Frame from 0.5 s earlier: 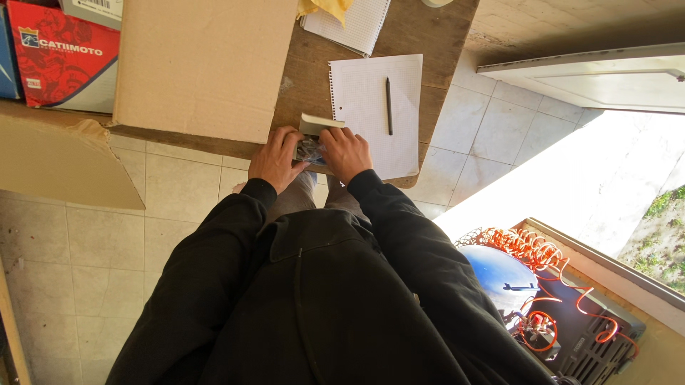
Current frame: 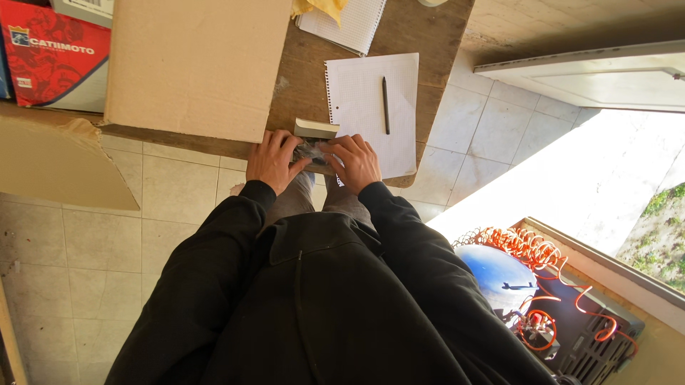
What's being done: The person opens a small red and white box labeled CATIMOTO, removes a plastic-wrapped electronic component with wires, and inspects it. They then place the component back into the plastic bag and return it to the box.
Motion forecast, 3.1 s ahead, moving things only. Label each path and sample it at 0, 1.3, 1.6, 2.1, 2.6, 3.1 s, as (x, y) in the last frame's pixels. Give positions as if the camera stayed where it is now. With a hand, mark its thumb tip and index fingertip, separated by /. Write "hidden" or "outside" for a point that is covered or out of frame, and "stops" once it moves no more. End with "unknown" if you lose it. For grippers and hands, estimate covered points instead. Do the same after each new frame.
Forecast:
left hand: (308, 161)/(298, 146) (305, 147)/(286, 134) (304, 164)/(295, 149) (311, 157)/(305, 151) (312, 157)/(314, 151) (308, 152)/(290, 120)
right hand: (323, 156)/(325, 150) (318, 177)/(304, 152) (321, 172)/(303, 150) (334, 157)/(345, 147) (322, 158)/(328, 152) (325, 161)/(327, 128)

